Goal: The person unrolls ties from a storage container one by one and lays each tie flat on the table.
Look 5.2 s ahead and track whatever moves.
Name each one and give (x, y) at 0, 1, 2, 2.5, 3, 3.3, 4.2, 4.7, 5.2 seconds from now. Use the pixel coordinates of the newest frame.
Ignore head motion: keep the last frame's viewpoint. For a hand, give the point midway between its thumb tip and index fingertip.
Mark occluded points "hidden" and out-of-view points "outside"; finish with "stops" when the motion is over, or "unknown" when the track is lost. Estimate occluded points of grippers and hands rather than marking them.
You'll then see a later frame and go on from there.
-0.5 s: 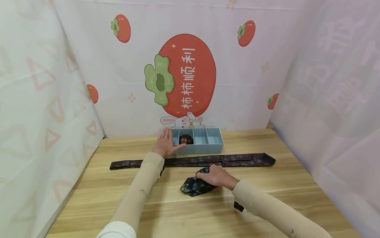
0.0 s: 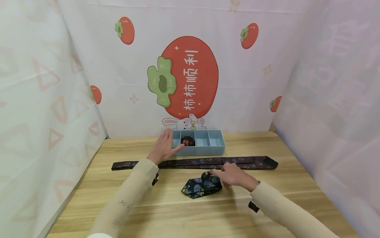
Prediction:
navy tie with blue and yellow flowers: (203, 186) (205, 189) (210, 185) (210, 185) (204, 186) (204, 187) (210, 186) (211, 185) (205, 187)
left hand: (177, 138) (198, 188) (196, 191) (191, 191) (189, 191) (186, 192) (185, 192) (185, 192) (180, 193)
right hand: (218, 178) (199, 179) (219, 179) (226, 177) (211, 182) (215, 181) (236, 179) (235, 176) (222, 183)

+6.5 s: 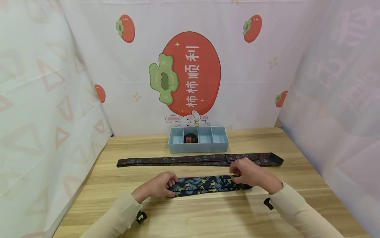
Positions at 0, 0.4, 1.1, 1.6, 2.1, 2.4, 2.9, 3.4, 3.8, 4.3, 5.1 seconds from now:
navy tie with blue and yellow flowers: (209, 185) (208, 185) (206, 184) (202, 185) (199, 184) (200, 183) (199, 184) (202, 184) (204, 184) (197, 184) (202, 183)
left hand: (176, 190) (171, 190) (165, 191) (159, 190) (150, 190) (150, 190) (150, 190) (150, 190) (149, 191) (140, 190) (140, 190)
right hand: (232, 179) (238, 179) (241, 179) (237, 180) (249, 179) (246, 180) (244, 180) (264, 178) (268, 177) (249, 180) (273, 176)

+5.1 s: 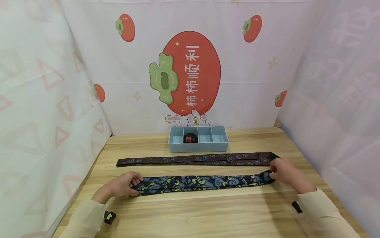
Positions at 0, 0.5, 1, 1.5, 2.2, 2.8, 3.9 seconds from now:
navy tie with blue and yellow flowers: (201, 183) (201, 183) (199, 181) (202, 181) (198, 180) (199, 180) (200, 174)
left hand: (140, 190) (139, 190) (136, 189) (135, 189) (128, 188) (127, 187) (137, 164)
right hand: (272, 176) (263, 175) (266, 175) (282, 173) (279, 169) (283, 171) unknown

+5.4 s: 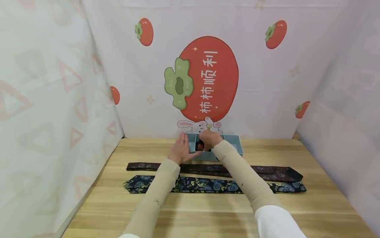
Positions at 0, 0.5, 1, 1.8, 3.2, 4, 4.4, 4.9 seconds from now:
black tie with orange flowers: (201, 145) (199, 146) (199, 146) (207, 144) (228, 212) (226, 214) (233, 215) (238, 215)
right hand: (203, 148) (202, 147) (201, 147) (209, 149) (227, 214) (226, 212) (237, 212) (245, 212)

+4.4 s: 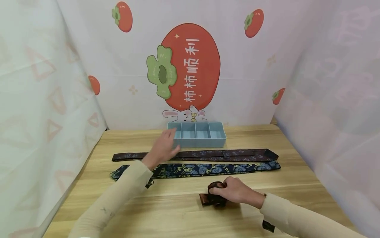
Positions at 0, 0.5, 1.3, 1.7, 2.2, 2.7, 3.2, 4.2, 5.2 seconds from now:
black tie with orange flowers: (216, 194) (220, 194) (218, 192) (212, 192) (210, 195) (214, 195) (218, 194) (208, 190) (215, 188)
left hand: (179, 139) (208, 193) (200, 198) (195, 198) (195, 198) (195, 199) (196, 199) (186, 196) (183, 196)
right hand: (220, 193) (227, 192) (226, 186) (215, 181) (203, 187) (215, 187) (229, 186) (215, 185) (242, 181)

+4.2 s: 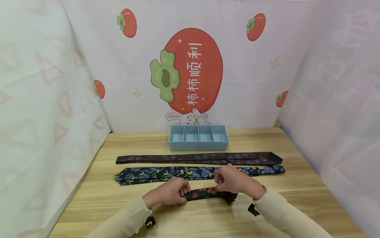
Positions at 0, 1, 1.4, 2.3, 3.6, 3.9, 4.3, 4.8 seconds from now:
black tie with orange flowers: (211, 193) (218, 191) (219, 191) (211, 192) (206, 192) stops
left hand: (189, 199) (186, 198) (186, 198) (173, 199) (166, 200) (162, 200) (159, 199) (158, 199)
right hand: (218, 187) (245, 184) (242, 182) (233, 185) (228, 190) (232, 187) (247, 186) (240, 185)

